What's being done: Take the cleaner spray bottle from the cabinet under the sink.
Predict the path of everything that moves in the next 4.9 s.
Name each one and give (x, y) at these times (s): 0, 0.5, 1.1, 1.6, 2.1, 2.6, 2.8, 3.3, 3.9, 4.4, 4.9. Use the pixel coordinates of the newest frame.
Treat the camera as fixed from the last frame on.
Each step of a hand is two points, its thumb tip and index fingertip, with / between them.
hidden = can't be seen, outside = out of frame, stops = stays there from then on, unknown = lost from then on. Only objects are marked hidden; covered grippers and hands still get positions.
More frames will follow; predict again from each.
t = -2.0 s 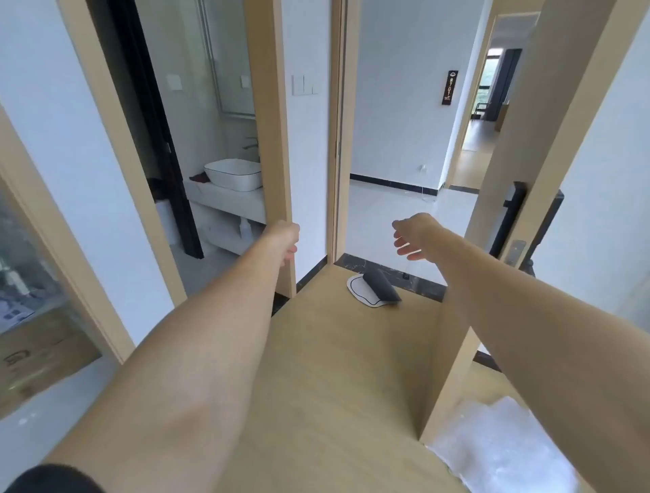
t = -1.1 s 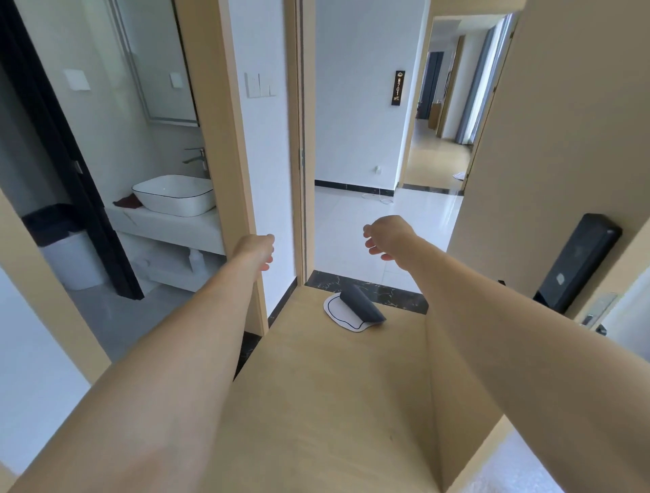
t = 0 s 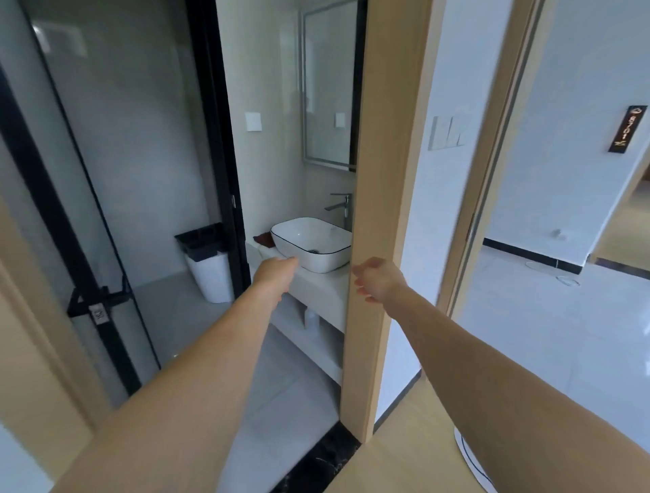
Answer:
left hand: (293, 258)/(294, 269) (271, 243)/(270, 255) (257, 241)/(256, 250) (287, 196)/(287, 204) (314, 169)/(314, 174) (303, 184)/(304, 191) (284, 197)/(285, 206) (245, 239)/(246, 248) (266, 304)/(267, 306) (278, 318)/(280, 317) (289, 317)/(291, 315)
right hand: (352, 267)/(354, 274) (322, 248)/(324, 252) (285, 242)/(288, 247) (302, 197)/(302, 203) (327, 169)/(330, 175) (312, 189)/(312, 194) (292, 202)/(294, 207) (257, 245)/(259, 249) (273, 308)/(275, 309) (287, 322)/(291, 321) (297, 319)/(302, 316)

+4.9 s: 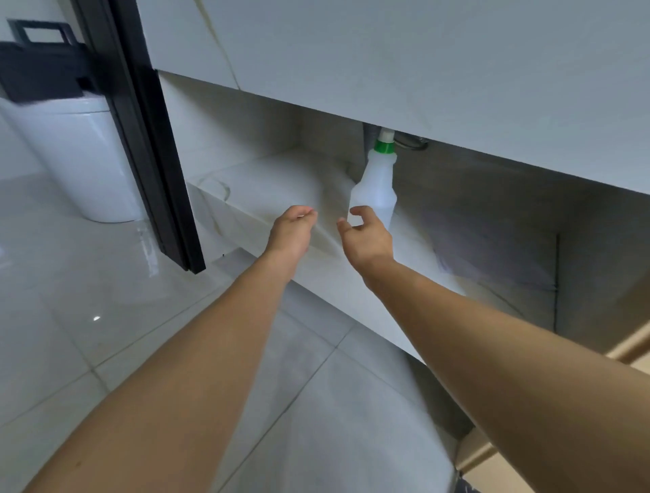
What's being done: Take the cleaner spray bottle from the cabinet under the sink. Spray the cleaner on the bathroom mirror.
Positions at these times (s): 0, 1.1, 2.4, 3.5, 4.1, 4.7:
white spray bottle with green collar: (375, 188) (377, 198) outside hidden hidden hidden
left hand: (313, 213)/(316, 209) (338, 223)/(344, 207) outside unknown
right hand: (346, 215)/(352, 208) (351, 201)/(378, 197) outside unknown

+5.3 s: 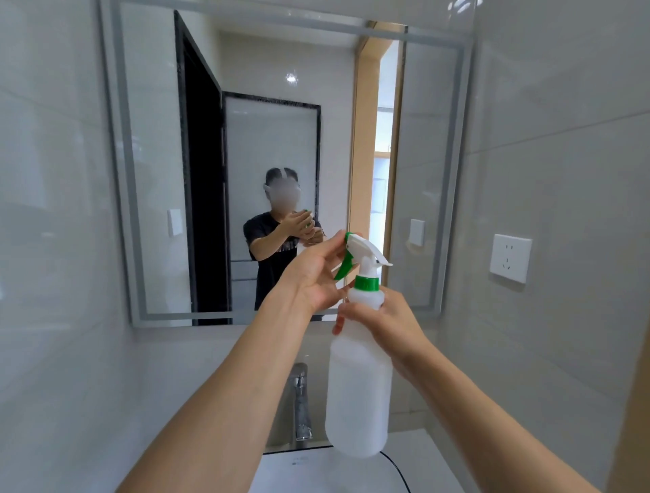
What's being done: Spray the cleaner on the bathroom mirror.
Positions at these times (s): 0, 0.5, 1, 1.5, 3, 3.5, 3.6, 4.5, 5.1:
white spray bottle with green collar: (361, 351) (349, 343) (359, 331) (339, 328) (224, 242) (204, 219) (204, 206) (344, 172) (424, 184)
left hand: (350, 234)/(359, 239) (341, 231)/(352, 238) (348, 236)/(365, 240) (361, 272)/(347, 254) (243, 188)/(235, 182) (220, 165)/(210, 150) (223, 152)/(211, 139) (365, 115)/(356, 108) (444, 125)/(439, 120)
right hand: (343, 312)/(341, 314) (332, 308)/(332, 309) (338, 285)/(341, 284) (320, 284)/(320, 284) (197, 271)/(225, 236) (179, 247)/(211, 218) (180, 236)/(211, 205) (320, 195)/(350, 168) (397, 208)/(430, 179)

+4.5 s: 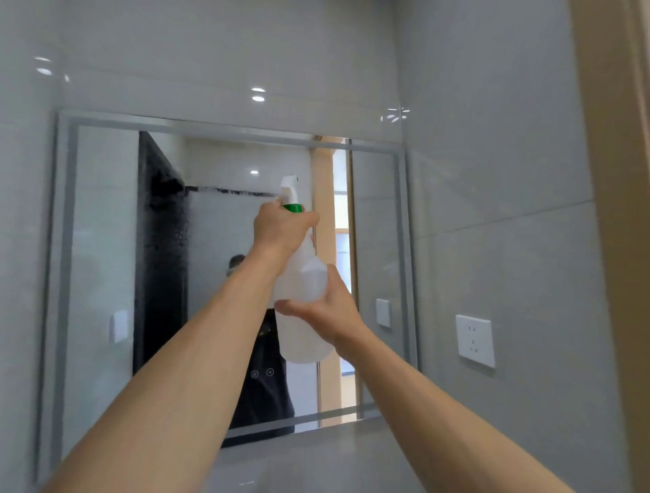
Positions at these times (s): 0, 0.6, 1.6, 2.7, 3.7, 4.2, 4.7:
white spray bottle with green collar: (301, 276) (381, 283) (185, 303) (90, 393) (240, 376) (324, 388) (412, 409)
left hand: (316, 222)/(308, 215) (391, 227)/(386, 222) (198, 244)/(188, 232) (115, 322)/(105, 308) (258, 314)/(250, 299) (344, 332)/(335, 311) (419, 353)/(410, 338)
right hand: (276, 304)/(307, 271) (357, 310)/(386, 276) (150, 346)/(191, 297) (39, 456)/(105, 386) (205, 421)/(247, 360) (299, 427)/(330, 382) (394, 449)/(409, 402)

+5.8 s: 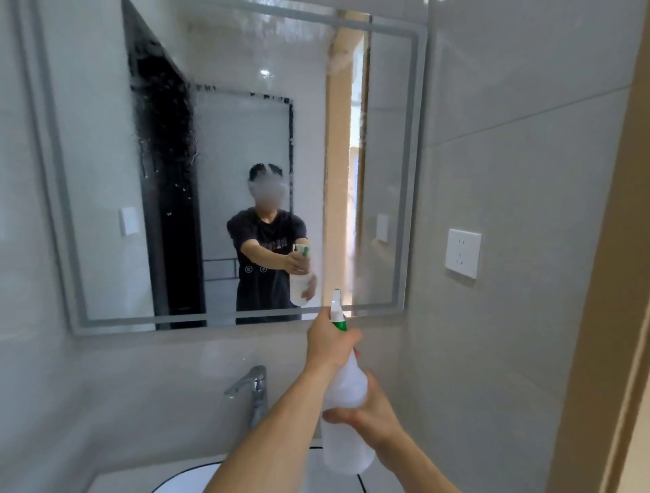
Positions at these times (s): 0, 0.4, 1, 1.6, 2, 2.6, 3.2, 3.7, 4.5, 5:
white spray bottle with green collar: (345, 386) (286, 375) (241, 349) (127, 378) (69, 390) (65, 446) (165, 428) (189, 380) (30, 237) (133, 173)
left hand: (356, 336)/(348, 327) (297, 324)/(292, 308) (248, 297)/(241, 279) (136, 320)/(128, 304) (68, 325)/(65, 314) (80, 377)/(73, 368) (179, 371)/(179, 358) (205, 324)/(202, 313) (33, 178)/(17, 153) (149, 116)/(135, 90)
right hand: (325, 420)/(343, 379) (265, 413)/(288, 370) (218, 389)/(242, 342) (91, 432)/(135, 372) (34, 444)/(78, 386) outside/(72, 439) (128, 476)/(173, 422) (161, 420)/(198, 373) outside/(50, 238) (97, 209)/(143, 171)

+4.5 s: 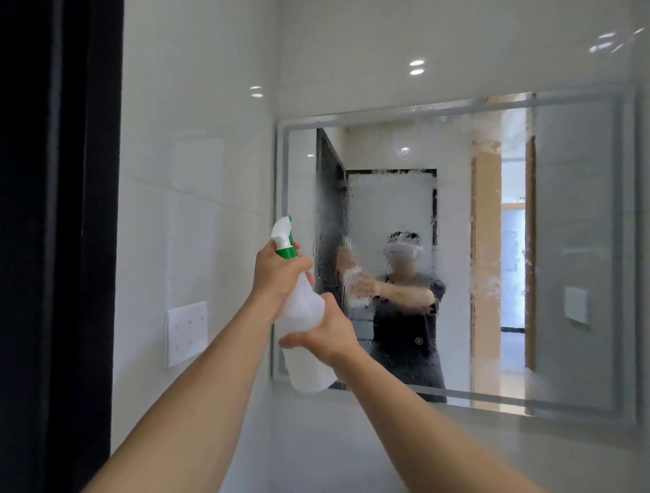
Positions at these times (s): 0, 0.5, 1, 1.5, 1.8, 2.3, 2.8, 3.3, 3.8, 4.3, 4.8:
white spray bottle with green collar: (301, 309) (368, 263) (460, 326) (499, 427) (423, 454) (357, 435) (405, 422) (436, 408) (456, 389) (475, 382) (489, 388)
left hand: (305, 267)/(300, 251) (382, 220)/(374, 202) (477, 282)/(469, 260) (505, 374)/(495, 355) (427, 399)/(418, 381) (361, 397)/(363, 354) (386, 289)/(382, 315) (425, 292)/(418, 299) (437, 270)/(432, 280) (448, 259)/(444, 266) (460, 257)/(455, 265)
right hand: (281, 342)/(308, 310) (348, 292)/(372, 260) (438, 352)/(465, 320) (474, 460)/(498, 413) outside/(423, 449) (339, 486)/(359, 436) (398, 480)/(400, 412) (431, 468)/(424, 398) (460, 453)/(434, 386) (485, 443)/(447, 387) (493, 442)/(456, 388)

